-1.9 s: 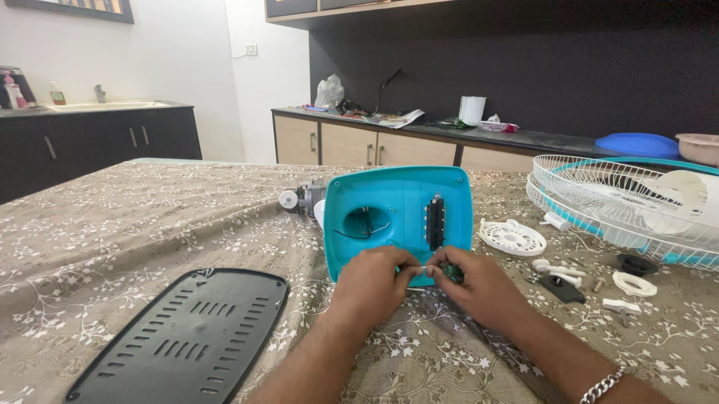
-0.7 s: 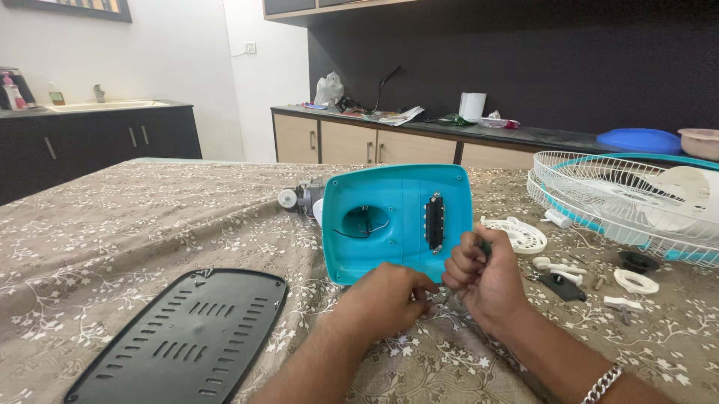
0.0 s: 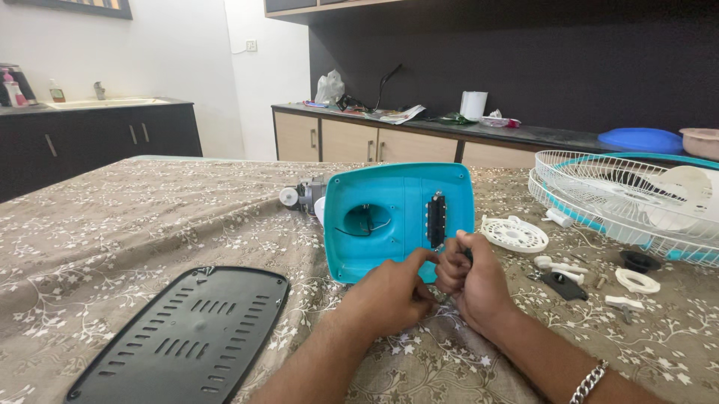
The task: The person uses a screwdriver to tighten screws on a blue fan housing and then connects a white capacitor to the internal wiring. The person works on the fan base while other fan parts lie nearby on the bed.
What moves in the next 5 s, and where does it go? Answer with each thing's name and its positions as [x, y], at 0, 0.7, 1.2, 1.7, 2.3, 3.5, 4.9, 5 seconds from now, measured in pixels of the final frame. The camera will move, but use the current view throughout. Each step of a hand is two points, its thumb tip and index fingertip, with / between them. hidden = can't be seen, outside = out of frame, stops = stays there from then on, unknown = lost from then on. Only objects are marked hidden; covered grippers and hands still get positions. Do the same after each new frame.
left hand: [428, 306]/[434, 265] [429, 308]/[431, 281] [424, 308]/[429, 304] [422, 309]/[423, 309] [421, 308]/[428, 309] [428, 309]/[433, 309] [412, 305]/[410, 301] [415, 300]/[405, 298]
right hand: [463, 233]/[467, 265] [466, 229]/[470, 262] [459, 229]/[464, 260] [467, 229]/[468, 260] [472, 227]/[473, 259] [460, 226]/[463, 255] [408, 292]/[422, 314] [415, 280]/[427, 307]

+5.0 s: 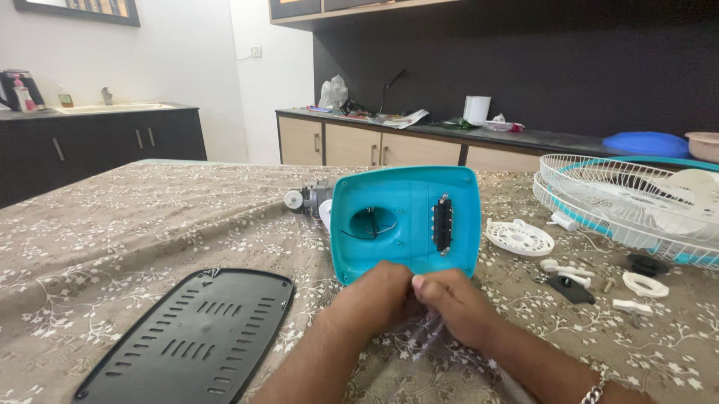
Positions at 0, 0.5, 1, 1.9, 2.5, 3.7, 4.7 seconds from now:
green-handled screwdriver: hidden [509, 262] [467, 283] [454, 285] [466, 267] [523, 228] [629, 261]
left hand: [420, 303]/[411, 300] [436, 309]/[431, 298] [425, 285]/[424, 279] [430, 283]/[426, 278] [427, 260]/[427, 262] [426, 243]/[420, 246] [419, 240]/[418, 237]
right hand: [420, 282]/[433, 309] [541, 213]/[524, 245] [446, 292]/[435, 276] [442, 293]/[438, 278] [443, 261]/[437, 268] [489, 226]/[484, 230] [596, 241]/[593, 235]

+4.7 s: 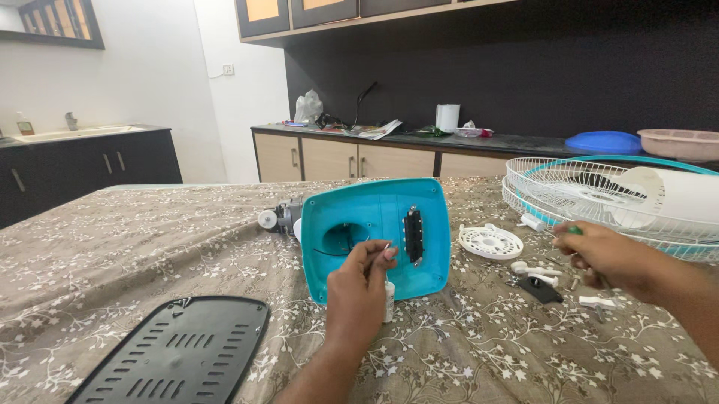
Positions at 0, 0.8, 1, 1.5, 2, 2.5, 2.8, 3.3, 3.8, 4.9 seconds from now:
green-handled screwdriver: [588, 256] [542, 296] [526, 309] stops
white capacitor with wire leads: [389, 301] [413, 292] [392, 305] [395, 302] [432, 306] [443, 285] [450, 271] [451, 291] [451, 310] hidden
left hand: [387, 252]/[387, 249] [373, 243]/[377, 243] [368, 245]/[373, 241] [366, 242]/[368, 241] [379, 253]/[384, 253] [363, 245]/[369, 246] [376, 251]/[391, 271] [392, 270]/[396, 279] [388, 261]/[386, 259] [378, 255]/[383, 257]
right hand: [557, 239]/[555, 233] [435, 244]/[425, 258] [396, 266]/[382, 266] [392, 251]/[381, 259] [396, 263]/[393, 264] [403, 257]/[400, 257] [414, 270]/[411, 258] [408, 281]/[412, 271] [410, 264]/[405, 269] [404, 268]/[407, 275]

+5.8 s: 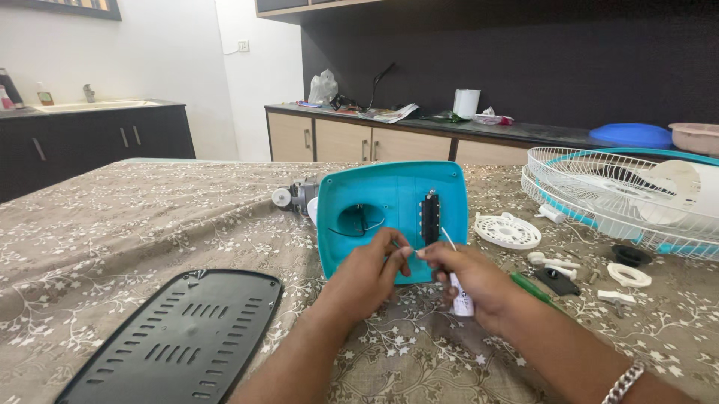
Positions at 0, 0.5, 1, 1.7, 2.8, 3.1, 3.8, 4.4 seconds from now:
white capacitor with wire leads: [462, 296] [461, 272] [466, 299] [462, 302] [444, 271] [451, 298] [461, 266] [457, 261]
left hand: [405, 255]/[399, 255] [411, 263]/[414, 275] [401, 251]/[407, 258] [409, 263]/[410, 266] [399, 259]/[400, 271] [403, 250]/[402, 249] [412, 259]/[410, 261] [390, 240]/[402, 266]
right hand: [427, 256]/[436, 267] [427, 276]/[430, 263] [429, 258]/[425, 259] [427, 256]/[439, 264] [414, 272]/[419, 268] [418, 250]/[422, 263] [425, 269]/[427, 259] [419, 261]/[420, 252]

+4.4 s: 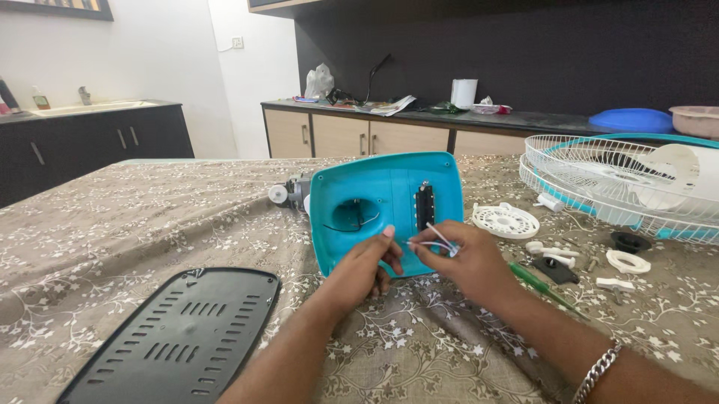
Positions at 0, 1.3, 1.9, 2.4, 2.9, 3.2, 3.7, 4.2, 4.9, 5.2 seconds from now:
white capacitor with wire leads: [454, 251] [449, 254] [447, 258] [455, 286] [448, 250] [448, 252] [456, 252] [444, 249] [462, 248] [457, 256]
left hand: [386, 232]/[398, 258] [400, 246]/[402, 253] [402, 245]/[403, 257] [401, 239]/[397, 237] [408, 237]/[402, 222] [404, 238]/[404, 240] [399, 242]/[395, 214] [402, 249]/[399, 243] [390, 230]/[392, 227] [402, 242]/[404, 262]
right hand: [416, 252]/[416, 243] [415, 252]/[419, 253] [411, 258]/[413, 252] [427, 235]/[421, 253] [413, 243]/[419, 235] [412, 248]/[416, 237] [419, 244]/[423, 233] [419, 247]/[415, 238] [423, 236]/[417, 235] [420, 257]/[416, 244]

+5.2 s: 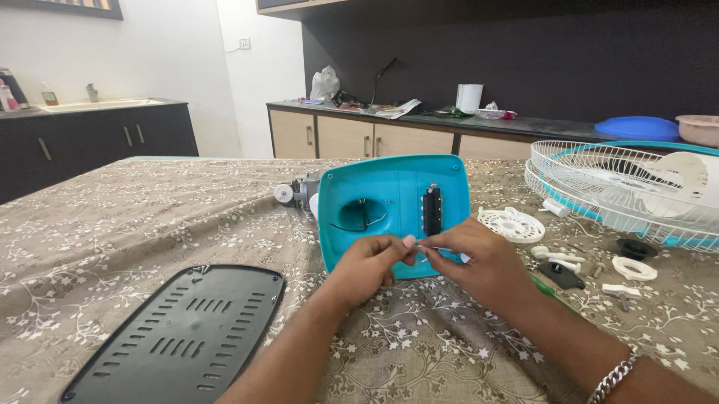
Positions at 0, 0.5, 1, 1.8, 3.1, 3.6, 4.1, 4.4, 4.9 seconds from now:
white capacitor with wire leads: [464, 257] [464, 257] [469, 247] [458, 298] [475, 293] [456, 259] [458, 257] [457, 259] [468, 294]
left hand: [409, 241]/[410, 262] [411, 252]/[411, 255] [402, 231]/[407, 245] [407, 245]/[403, 239] [398, 235]/[404, 248] [410, 260]/[410, 263] [402, 239]/[409, 258] [408, 255]/[409, 267] [406, 238]/[407, 242]
right hand: [427, 257]/[424, 244] [427, 255]/[428, 243] [435, 249]/[433, 244] [424, 248]/[422, 255] stops

